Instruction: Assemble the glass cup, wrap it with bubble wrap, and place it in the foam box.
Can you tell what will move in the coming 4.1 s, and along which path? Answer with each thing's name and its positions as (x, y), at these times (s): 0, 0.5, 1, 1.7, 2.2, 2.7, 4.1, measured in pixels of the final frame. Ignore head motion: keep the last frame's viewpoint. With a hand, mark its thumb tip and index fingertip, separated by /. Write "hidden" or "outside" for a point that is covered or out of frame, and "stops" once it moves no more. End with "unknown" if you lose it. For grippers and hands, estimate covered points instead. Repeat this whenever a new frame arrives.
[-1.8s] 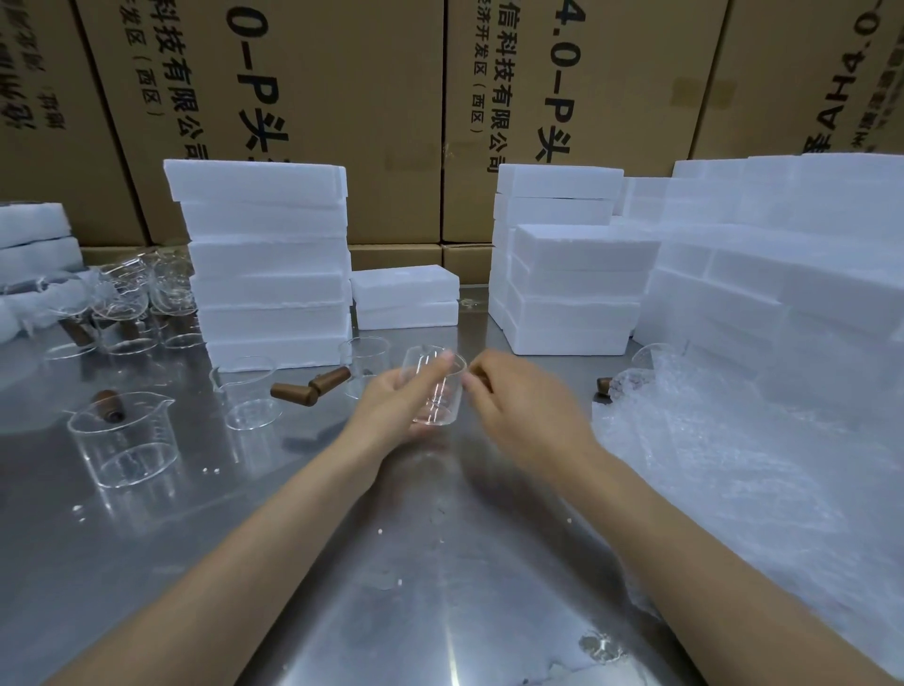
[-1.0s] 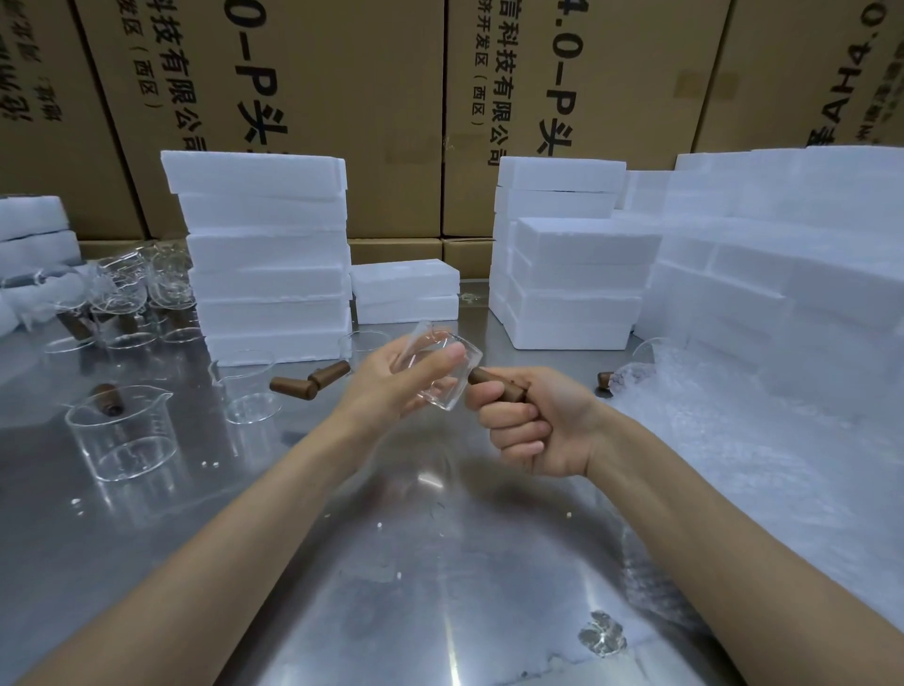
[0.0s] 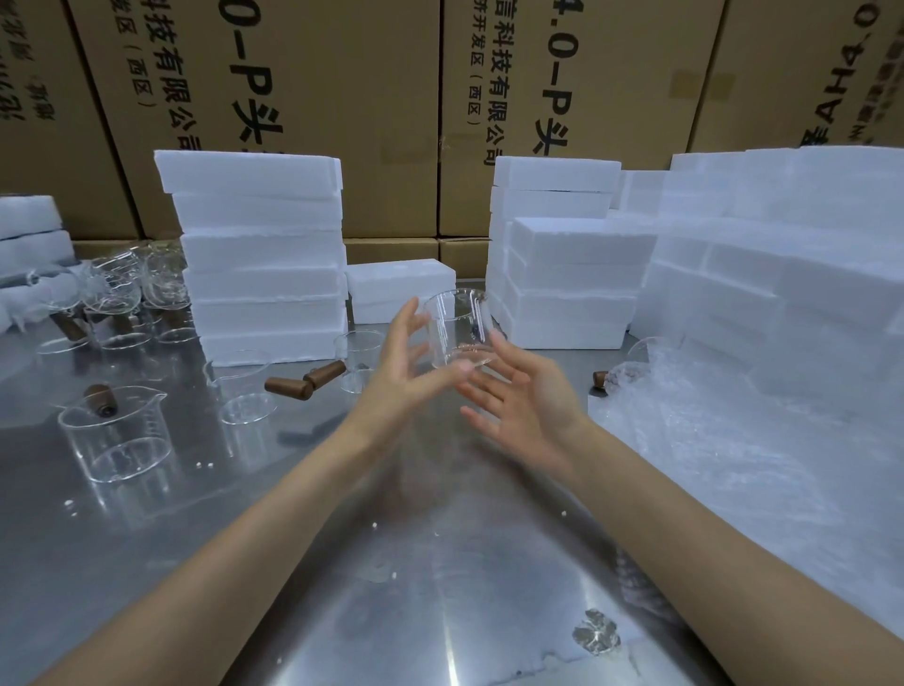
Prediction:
glass cup with wooden handle: (458, 328) (452, 332) (485, 333) (446, 341) (447, 334) (460, 388) (461, 409)
left hand: (474, 356)/(423, 298) (447, 363)/(427, 286) (480, 371)/(405, 269) (459, 364)/(450, 296) (459, 333)/(439, 313) (464, 407)/(451, 357) (545, 410)/(503, 326)
right hand: (483, 333)/(457, 348) (482, 325)/(455, 345) (485, 333)/(460, 347) (447, 350)/(461, 335) (468, 337)/(444, 345) (487, 329)/(540, 283) (584, 182)/(559, 190)

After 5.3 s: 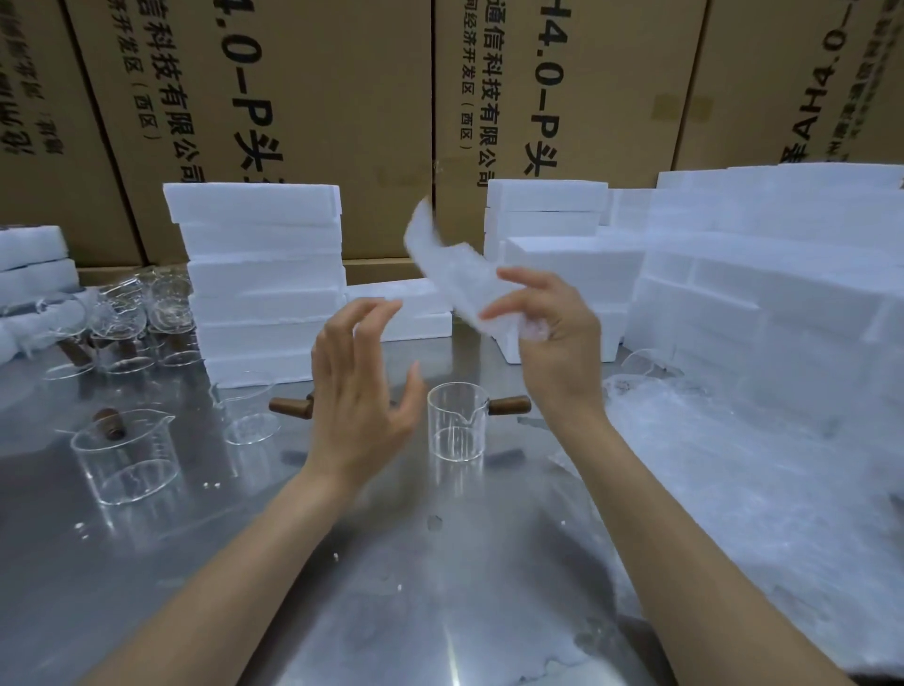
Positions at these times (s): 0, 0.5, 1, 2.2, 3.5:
glass cup with wooden handle: (458, 421) (458, 421) (458, 421) (469, 410) (445, 374)
bubble wrap sheet: (466, 276) (460, 337) (469, 374) (441, 399) (449, 358)
left hand: (411, 361)/(393, 298) (456, 411)/(440, 373) (440, 384)/(413, 386) (449, 396)/(442, 417) (442, 323)/(454, 325)
right hand: (523, 323)/(483, 306) (516, 352)/(481, 355) (488, 376)/(510, 374) (480, 350)/(496, 376) (441, 355)/(440, 358)

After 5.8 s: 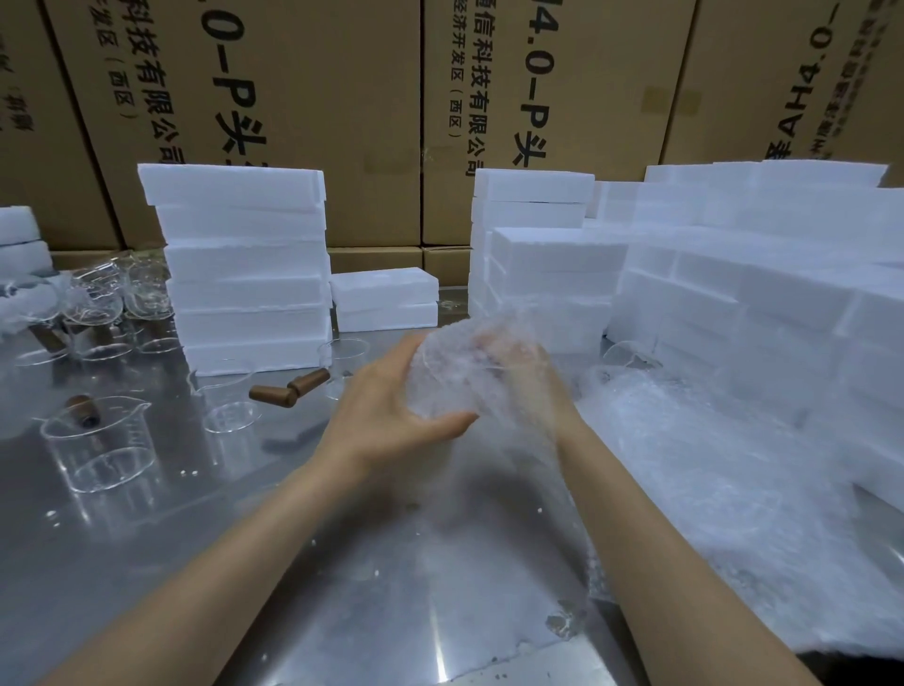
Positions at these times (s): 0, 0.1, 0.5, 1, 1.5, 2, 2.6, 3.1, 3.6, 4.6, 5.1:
glass cup with wooden handle: (449, 375) (434, 375) (412, 385) (422, 401) (441, 419) (419, 424) (416, 431) (420, 426) (418, 428) (427, 427) (427, 427)
bubble wrap sheet: (473, 375) (458, 361) (433, 364) (448, 377) (454, 387) (426, 400) (422, 423) (420, 421) (418, 421) (433, 426) (433, 426)
left hand: (475, 410)/(454, 339) (458, 395)/(432, 346) (427, 360)/(429, 357) (448, 400)/(440, 359) (473, 404)/(473, 364) (448, 390)/(444, 363) (427, 392)/(428, 376) (438, 406)/(429, 423) (408, 371)/(413, 391) unknown

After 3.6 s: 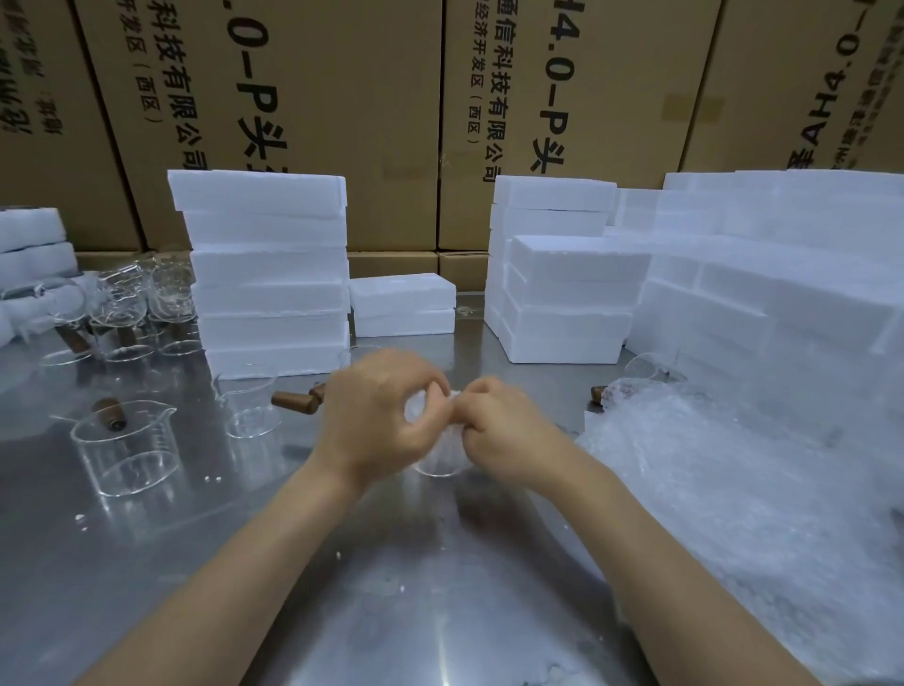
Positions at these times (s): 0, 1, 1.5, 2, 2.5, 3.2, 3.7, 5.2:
glass cup with wooden handle: (439, 438) (448, 438) (448, 438) (448, 438) (448, 438) (448, 438) (444, 434) (408, 363)
bubble wrap sheet: (439, 431) (455, 437) (455, 437) (455, 437) (455, 437) (455, 437) (449, 432) (413, 360)
white foam box lid: (403, 293) (403, 293) (405, 289) (418, 297) (426, 320) (447, 347) (448, 340) (443, 290)
white foam box base: (404, 322) (413, 314) (410, 319) (423, 328) (431, 361) (443, 386) stops
glass cup with wooden handle: (366, 375) (366, 375) (366, 375) (366, 375) (365, 406) (362, 417) stops
right hand: (464, 420)/(425, 414) (463, 327)/(463, 325) (452, 327)/(462, 321) (474, 340)/(471, 337) (496, 368)/(483, 367) (516, 395)/(520, 416) (487, 401)/(488, 418) (525, 312)/(512, 310)

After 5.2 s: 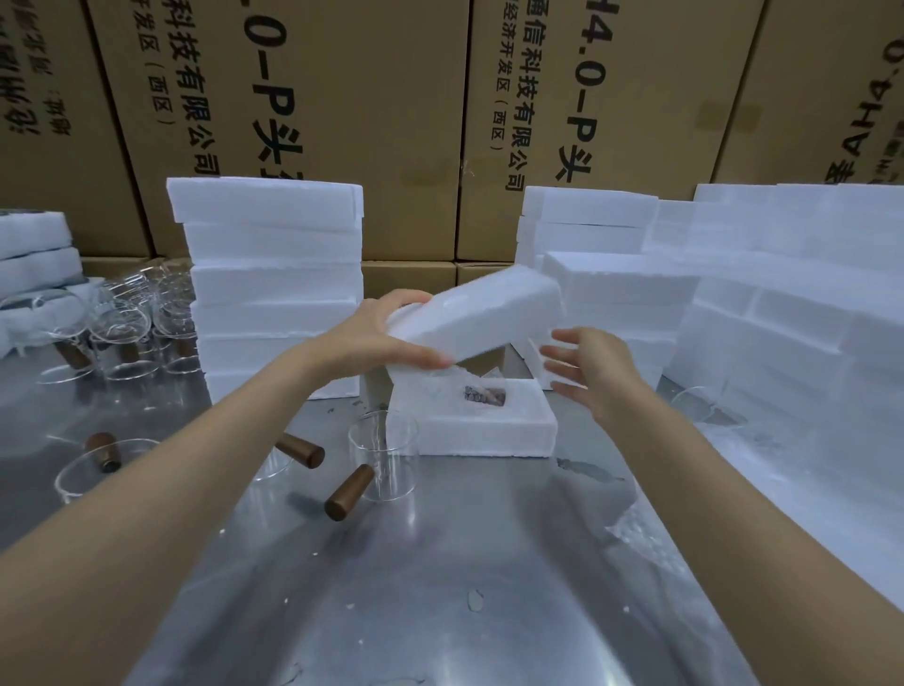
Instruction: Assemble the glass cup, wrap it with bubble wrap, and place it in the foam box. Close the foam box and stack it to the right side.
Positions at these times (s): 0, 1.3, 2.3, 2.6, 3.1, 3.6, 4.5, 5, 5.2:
white foam box lid: (476, 315) (468, 379) (645, 187) (645, 208) (633, 211) stops
white foam box base: (473, 421) (467, 433) (644, 228) (642, 247) (632, 251) stops
glass cup with wooden handle: (702, 412) (702, 412) (702, 412) (702, 412) (702, 412) (702, 412) (641, 361) (496, 439) (489, 430)
left hand: (448, 355)/(438, 302) (441, 412)/(402, 391) (572, 243)/(562, 215) (577, 267)/(571, 242) (597, 295)/(576, 254) (605, 295)/(567, 255) (525, 458)/(510, 395) (495, 478)/(469, 369) (507, 459)/(477, 376)
right hand: (565, 340)/(548, 336) (511, 372)/(544, 379) (679, 168)/(691, 181) (672, 197)/(679, 207) (683, 173)/(689, 204) (737, 194)/(711, 238) (596, 369)/(615, 326) (494, 470)/(467, 353) (483, 450)/(507, 342)

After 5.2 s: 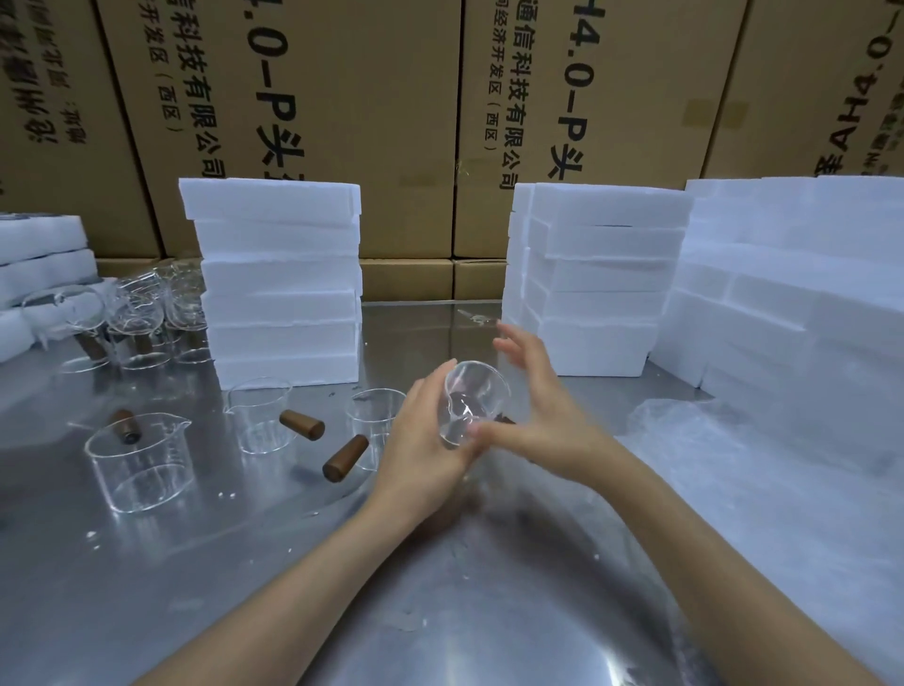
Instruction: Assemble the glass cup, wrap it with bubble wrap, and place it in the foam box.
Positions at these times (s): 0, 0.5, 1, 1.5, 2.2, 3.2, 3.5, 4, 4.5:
left hand: (492, 430)/(464, 355) (503, 425)/(445, 374) (505, 411)/(467, 373) (441, 365)/(456, 384) (509, 424)/(484, 363) (500, 405)/(467, 367) (521, 407)/(470, 345) (516, 410)/(476, 378) (478, 380)/(486, 360)
right hand: (468, 421)/(490, 322) (504, 368)/(498, 430) (521, 366)/(511, 421) (518, 374)/(510, 430) (537, 375)/(523, 422) (514, 364)/(515, 405) (521, 389)/(532, 437) (505, 411)/(519, 448) (513, 416)/(531, 442)

